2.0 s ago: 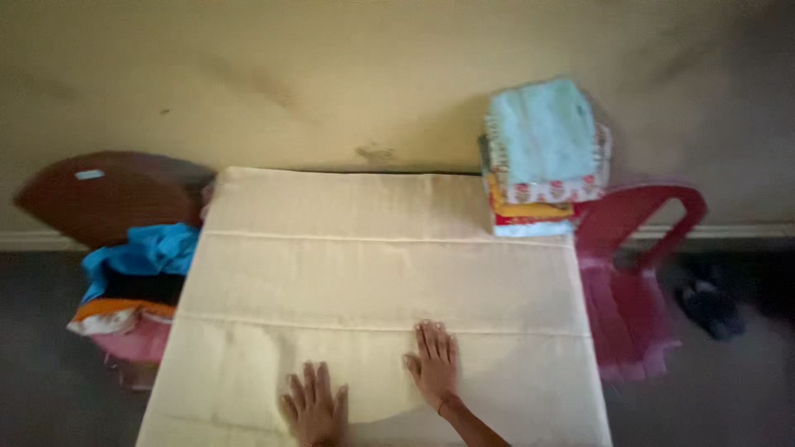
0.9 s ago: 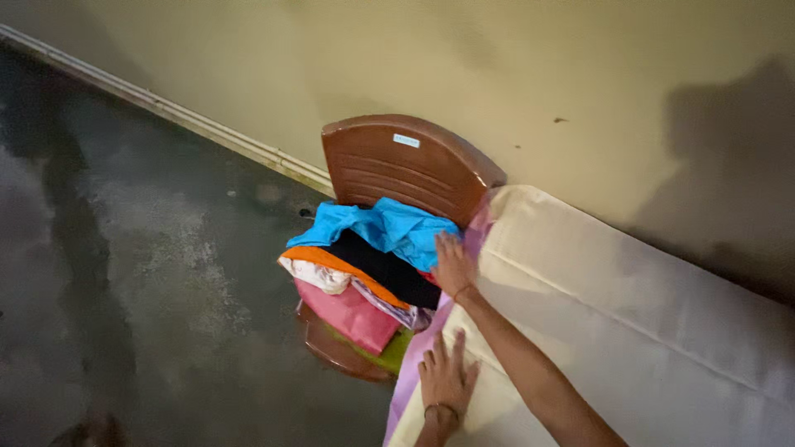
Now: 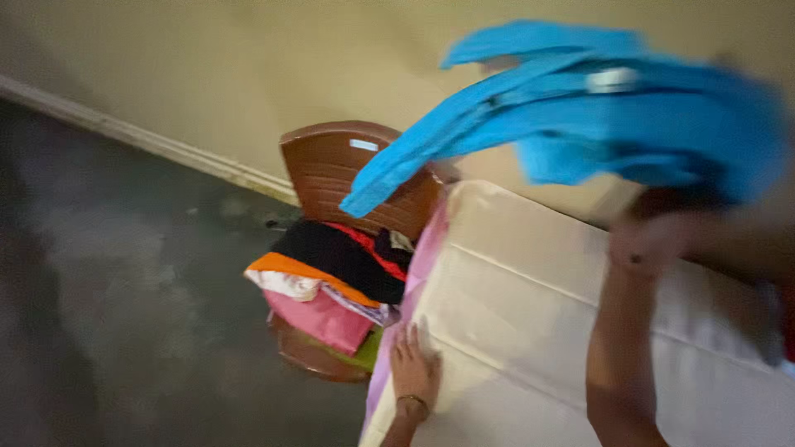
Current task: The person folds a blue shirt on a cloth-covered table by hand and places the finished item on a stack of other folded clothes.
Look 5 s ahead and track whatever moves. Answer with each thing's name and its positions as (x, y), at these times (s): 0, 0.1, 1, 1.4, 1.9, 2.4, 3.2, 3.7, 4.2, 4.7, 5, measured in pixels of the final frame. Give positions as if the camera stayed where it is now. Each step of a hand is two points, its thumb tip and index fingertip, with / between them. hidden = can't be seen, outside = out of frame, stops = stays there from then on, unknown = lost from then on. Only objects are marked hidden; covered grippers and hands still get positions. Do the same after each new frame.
blue shirt: (596, 112) (680, 133) outside (689, 376) (653, 367) (627, 354) (641, 358) (597, 348) (595, 363) (646, 381) (643, 379)
left hand: (438, 355)/(410, 325) (446, 355)/(423, 322) outside/(648, 436) (563, 379)/(571, 341) (456, 309)/(432, 291) (592, 401)/(592, 361) (579, 348)/(585, 334) (568, 365)/(579, 338) (472, 299)/(469, 291) (571, 368)/(565, 334) (597, 403)/(596, 369)
right hand: (539, 222)/(538, 207) (586, 218)/(586, 200) (584, 363)/(566, 333) (659, 397)/(674, 374) (698, 438)/(698, 436) (651, 375)/(665, 348) (777, 417)/(772, 403) (606, 379)/(626, 352) (702, 398)/(706, 408) (683, 425)/(707, 401) (631, 406)/(652, 383)

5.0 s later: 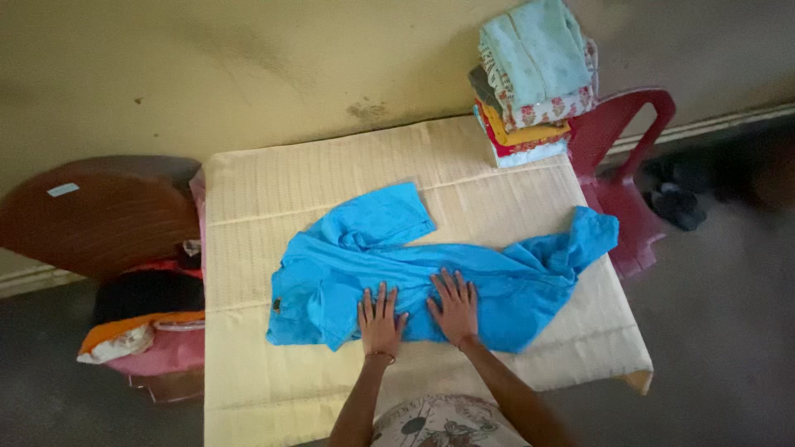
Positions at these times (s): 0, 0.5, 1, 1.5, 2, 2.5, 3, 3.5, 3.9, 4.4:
blue shirt: (422, 276) (419, 274) (419, 274) (419, 274) (401, 257) (371, 136) (422, 186) (412, 242) (427, 251) (427, 251)
left hand: (407, 312)/(394, 286) (407, 314)/(394, 287) (408, 313)/(395, 286) (393, 298)/(391, 288) (281, 262)/(278, 240) (65, 130)/(54, 113) (236, 302)/(246, 286) (286, 361)/(279, 346) (330, 305)/(301, 288) (452, 336)/(436, 302)
right hand: (428, 300)/(434, 274) (430, 298)/(436, 274) (429, 298)/(436, 273) (429, 297)/(433, 276) (492, 278)/(492, 252) (667, 77)/(666, 57) (583, 255)/(572, 236) (573, 281)/(574, 281) (408, 249)/(410, 226) (460, 308)/(467, 282)

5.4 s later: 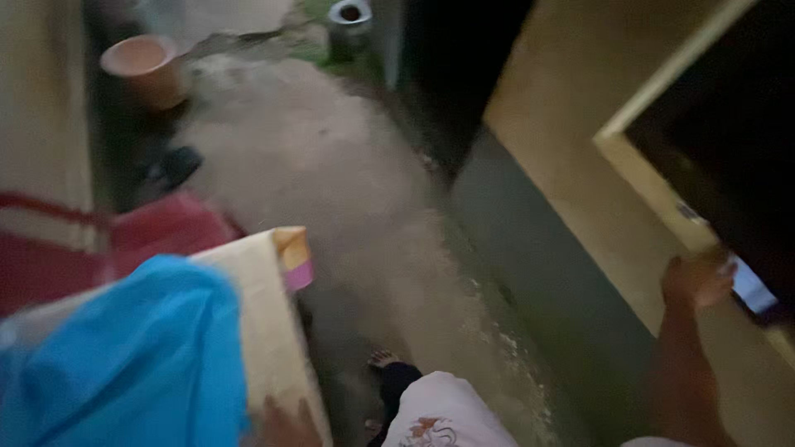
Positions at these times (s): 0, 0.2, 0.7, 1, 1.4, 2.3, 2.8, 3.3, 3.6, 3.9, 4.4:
blue shirt: (118, 366) (118, 366) (118, 366) (118, 366) (118, 366) outside outside outside outside outside outside
right hand: (671, 246)/(721, 240) (674, 264)/(737, 262) (565, 302)/(599, 300) (368, 317)/(368, 296) outside/(203, 434) outside outside outside (193, 428)/(168, 405) (176, 352)/(185, 305) (214, 303)/(221, 292)

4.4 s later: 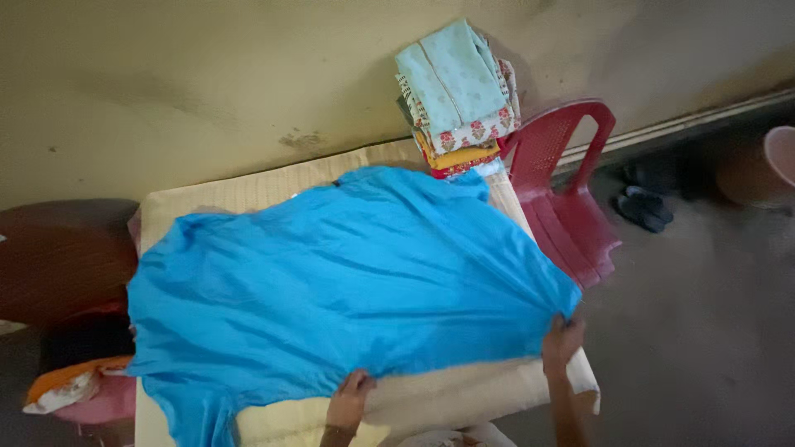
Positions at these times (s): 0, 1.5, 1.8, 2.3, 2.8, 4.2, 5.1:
blue shirt: (354, 292) (357, 308) (357, 308) (357, 308) (355, 306) (330, 327) (330, 327)
left hand: (367, 389)/(374, 382) (374, 369)/(353, 338) (284, 390)/(256, 370) (209, 406)/(163, 417) (183, 410)/(191, 412) (259, 400)/(237, 380) (452, 432)/(456, 387)
right hand: (557, 312)/(565, 314) (381, 327)/(386, 295) (332, 349)/(336, 314) (268, 371)/(264, 338) (222, 241)/(243, 232) (315, 299)/(316, 278) (512, 298)/(540, 281)

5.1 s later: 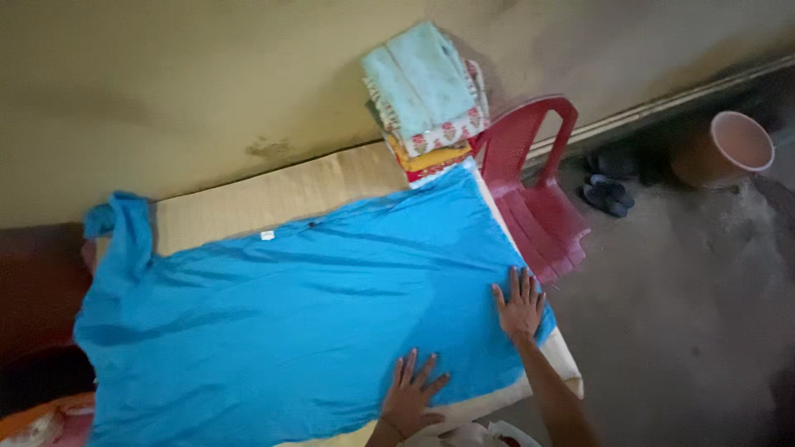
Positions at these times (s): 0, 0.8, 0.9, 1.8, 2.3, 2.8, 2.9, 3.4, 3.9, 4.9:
blue shirt: (317, 323) (320, 316) (323, 318) (335, 319) (347, 286) (350, 279) (346, 280) (338, 301) stops
left hand: (446, 419)/(446, 374) (447, 385)/(445, 383) (450, 387)/(450, 385) (429, 356)/(414, 323) (367, 225)/(365, 209) (357, 200)/(354, 197) (355, 196)/(351, 195) (413, 309)/(392, 282) (412, 337)/(384, 310) (414, 364)/(398, 332)
right hand: (494, 284)/(518, 265) (517, 320)/(530, 314) (524, 327)/(535, 321) (480, 194)/(491, 185) (481, 169)/(484, 164) (485, 168)/(493, 158) (476, 185)/(487, 170) (411, 282)/(418, 256) (472, 195)/(490, 184) (420, 346)/(424, 316)

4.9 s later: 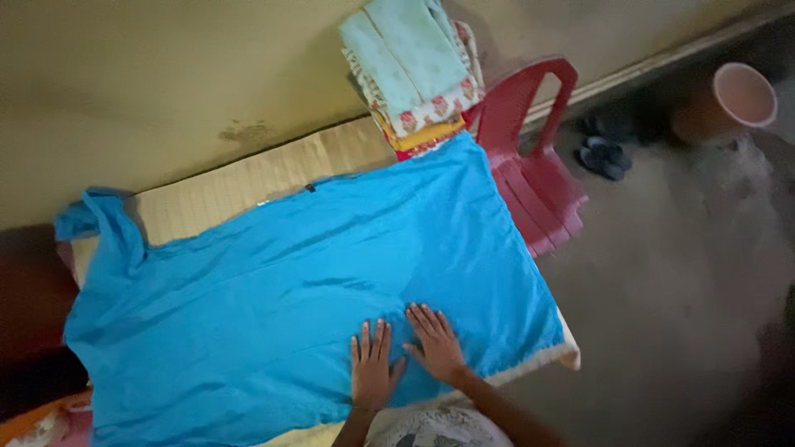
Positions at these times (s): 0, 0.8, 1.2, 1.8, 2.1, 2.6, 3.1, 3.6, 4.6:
blue shirt: (323, 304) (323, 304) (323, 304) (323, 304) (323, 304) (320, 279) (305, 270) (310, 261) (304, 273)
left hand: (404, 356)/(386, 324) (393, 384)/(394, 357) (384, 384)/(395, 361) (383, 389)/(395, 366) (366, 388)/(379, 368) (320, 366)/(332, 346) (289, 322)/(288, 317) (285, 310)/(279, 311) (390, 337)/(357, 300)
right hand: (409, 338)/(413, 307) (422, 339)/(428, 312) (389, 300)/(398, 271) (495, 276)/(519, 254) (494, 295)/(518, 273) (438, 338)/(427, 322) (522, 260)/(516, 245) (512, 232)/(514, 226) (494, 240)/(509, 234)

